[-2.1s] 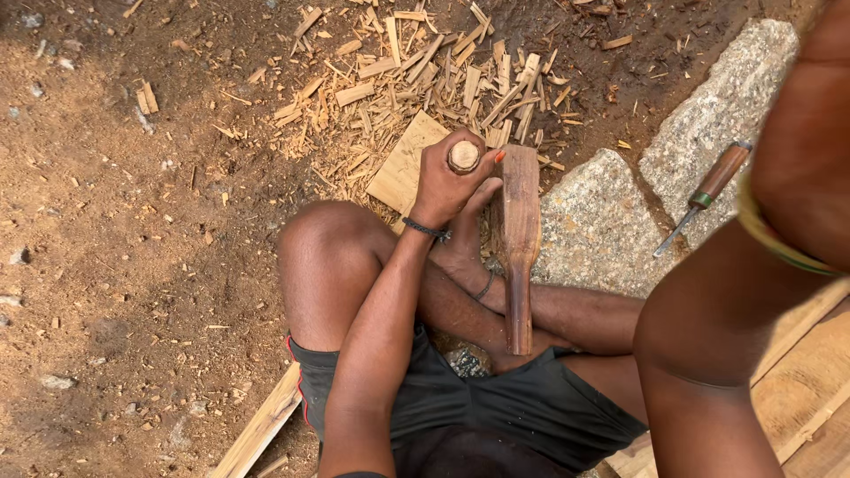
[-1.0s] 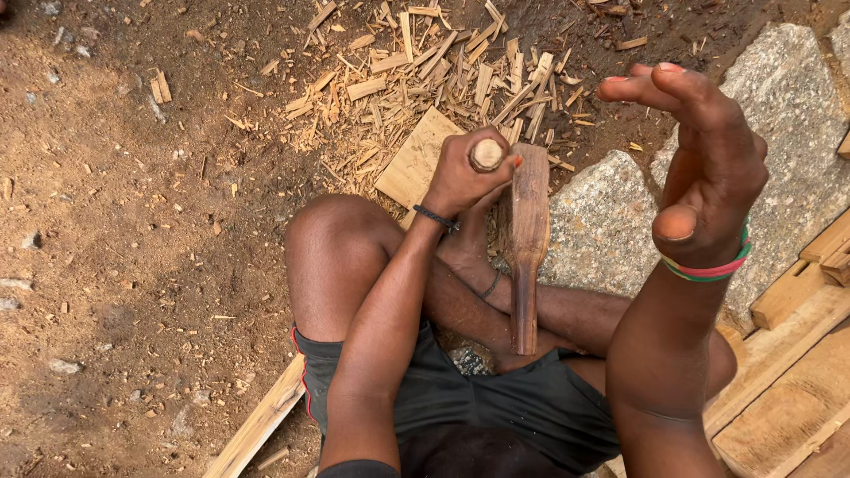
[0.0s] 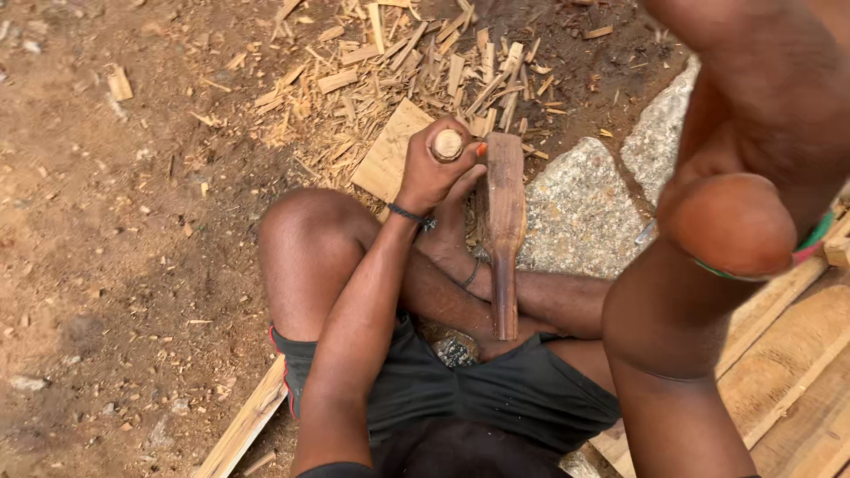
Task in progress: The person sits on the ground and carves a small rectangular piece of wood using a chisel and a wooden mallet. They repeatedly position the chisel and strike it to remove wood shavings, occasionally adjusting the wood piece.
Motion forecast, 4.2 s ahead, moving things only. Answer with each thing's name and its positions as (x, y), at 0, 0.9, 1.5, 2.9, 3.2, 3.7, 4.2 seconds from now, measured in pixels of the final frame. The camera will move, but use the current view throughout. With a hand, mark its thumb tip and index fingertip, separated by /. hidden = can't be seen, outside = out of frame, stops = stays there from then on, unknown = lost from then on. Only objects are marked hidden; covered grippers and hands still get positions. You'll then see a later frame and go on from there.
wide flat chisel with wooden handle: (446, 146) (458, 160) (465, 169) (478, 168) (479, 167) (508, 193) (486, 185)
left hand: (477, 149)/(465, 147) (499, 174)/(484, 149) (518, 171)/(501, 164) (534, 164)/(520, 155) (529, 166)/(521, 156) (554, 203)/(545, 197) (530, 189)/(520, 190)

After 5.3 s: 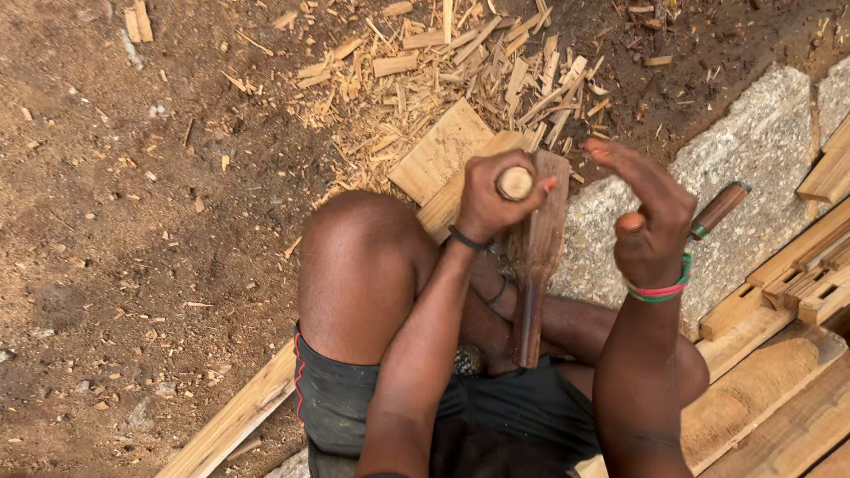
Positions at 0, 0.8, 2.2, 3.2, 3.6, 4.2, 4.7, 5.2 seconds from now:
wide flat chisel with wooden handle: (509, 185) (491, 181) (520, 185) (528, 197) (519, 176) (523, 176) (517, 184) (532, 198)
left hand: (549, 181)/(536, 181) (529, 178)/(512, 179) (588, 205)/(572, 174) (584, 213)/(567, 208) (590, 193)/(575, 178) (591, 195)/(575, 172) (579, 205)/(566, 184) (595, 214)/(575, 202)
right hand: (626, 218)/(593, 151) (680, 218)/(640, 135) (491, 167)/(515, 159) (570, 194)/(548, 169) (530, 159)/(542, 131) (556, 135)/(548, 124) (535, 158)/(528, 146) (578, 191)/(566, 166)

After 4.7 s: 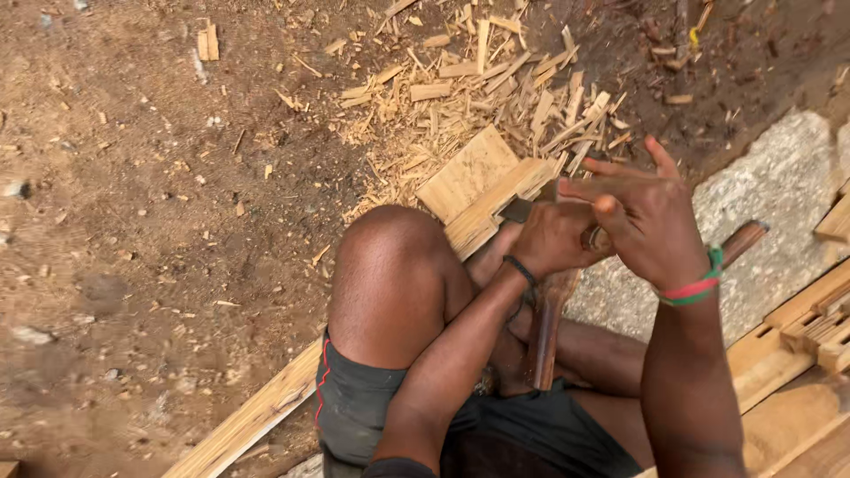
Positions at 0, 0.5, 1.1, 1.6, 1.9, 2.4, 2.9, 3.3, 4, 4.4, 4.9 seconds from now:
wide flat chisel with wooden handle: (554, 223) (571, 238) (558, 225) (547, 212) (549, 220) (549, 210) (542, 221) (551, 211) (533, 216) (589, 252) (557, 215)
left hand: (614, 247)/(602, 226) (633, 258)/(613, 244) (609, 227)/(592, 225) (624, 221)/(606, 206) (610, 232)/(596, 216) (609, 227)/(592, 213) (604, 231)/(593, 216) (615, 217)/(595, 210) (586, 225)/(572, 204) (630, 288)/(622, 277) (608, 235)/(589, 224)
right hand: (589, 205)/(575, 191) (632, 239)/(612, 213) (587, 186)/(590, 179) (561, 177)/(556, 174) (625, 199)/(594, 183) (654, 191)/(613, 167) (698, 232)/(623, 180) (724, 217)/(652, 173) (531, 192)/(532, 185) (618, 267)/(615, 239) (547, 205)/(559, 187)

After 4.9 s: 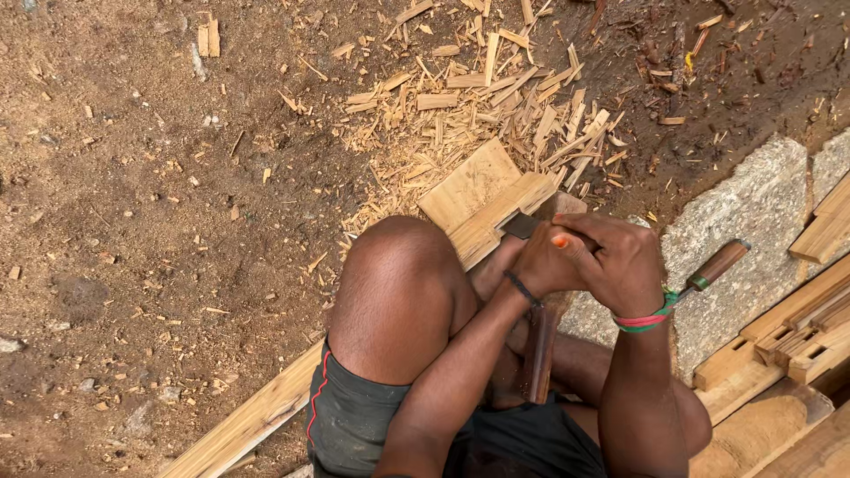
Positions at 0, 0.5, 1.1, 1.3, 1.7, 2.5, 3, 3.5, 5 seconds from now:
wide flat chisel with wooden handle: (555, 244) (544, 230) (542, 234) (538, 233) (530, 230) (516, 227) (536, 238) (545, 228) (538, 237)
left hand: (604, 265)/(586, 254) (597, 246)/(581, 230) (581, 246)/(565, 238) (561, 244)/(556, 222) (545, 231)/(544, 197) (565, 250)/(552, 226) (589, 260)/(572, 248) (600, 248)/(581, 231) (592, 250)/(575, 242)
right hand: (551, 235)/(561, 218) (645, 227)/(616, 207) (741, 271)/(643, 212) (574, 224)/(550, 206) (574, 219)/(570, 230) (541, 220)/(533, 216) (544, 232)/(551, 216) (568, 189)/(573, 169) (558, 212)/(555, 202)

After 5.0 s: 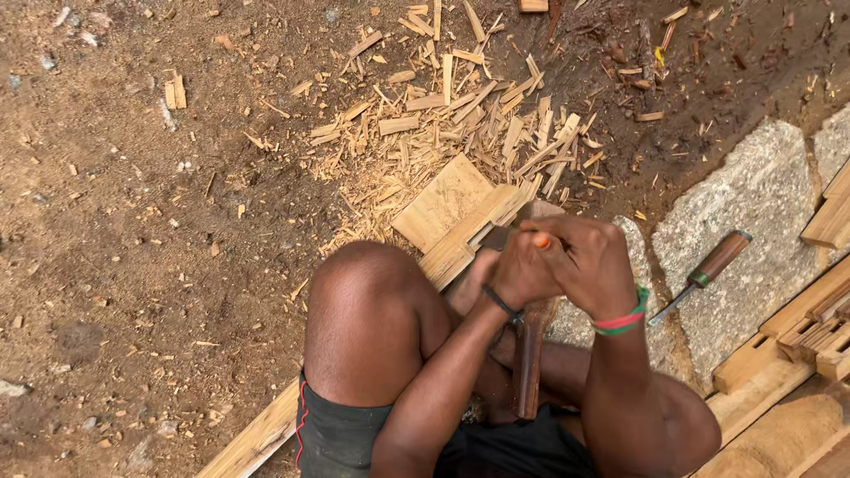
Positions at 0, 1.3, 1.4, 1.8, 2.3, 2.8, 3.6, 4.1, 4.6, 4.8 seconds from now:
wide flat chisel with wooden handle: (527, 251) (508, 240) (513, 242) (551, 255) (412, 140) (390, 90) (379, 72) stops
narrow chisel with green-banded handle: (700, 278) (700, 278) (700, 278) (700, 278) (700, 278) (700, 278) (716, 265) (707, 216) (539, 217) (531, 211)
left hand: (582, 261)/(565, 254) (551, 257)/(542, 244) (552, 260)/(546, 254) (605, 295)/(598, 283) (440, 171)/(430, 138) (408, 112)/(393, 72) (441, 128)/(419, 94) (594, 222)/(575, 144) (588, 236)/(573, 203) (591, 231)/(568, 200)
right hand: (531, 232)/(533, 219) (505, 254)/(516, 238) (524, 265)/(528, 250) (697, 384)/(665, 352) (500, 267)/(521, 232) (492, 279)/(495, 265) (719, 260)/(733, 275) (669, 213)/(703, 216) (529, 266)/(553, 237) (564, 280)/(574, 263)

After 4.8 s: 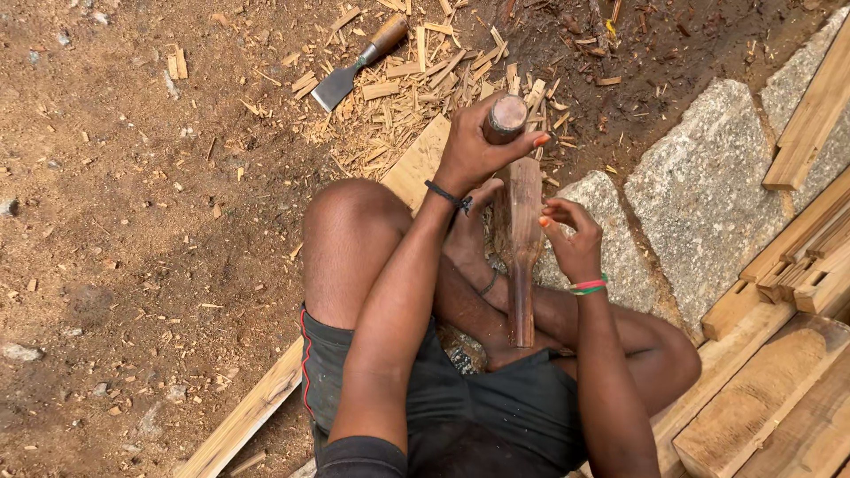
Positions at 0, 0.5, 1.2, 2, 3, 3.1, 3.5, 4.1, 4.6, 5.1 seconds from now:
narrow chisel with green-banded handle: (491, 133) (535, 188) (501, 150) (501, 161) (513, 170) (506, 164) (509, 142) (512, 111) (545, 86) hidden
wooden mallet: (523, 242) (523, 248) (527, 239) (751, 211) (648, 186) (723, 170) (610, 189) (599, 198) (577, 200) (588, 204)
left hand: (542, 135)/(520, 116) (566, 207)/(557, 179) (542, 131)/(529, 103) (532, 172)/(532, 136) (535, 185)/(535, 166) (538, 178)/(534, 153) (531, 190)/(527, 160) (538, 110)/(516, 105) (544, 89)/(528, 84) outside/(410, 14)
right hand: (542, 219)/(550, 203) (508, 264)/(525, 253) (513, 260)/(517, 253) (633, 250)/(701, 236) (637, 237)/(738, 205) (644, 239)/(757, 218) (607, 250)/(684, 201) (588, 251)/(631, 207) (574, 249)/(598, 218) (567, 226)/(611, 202)

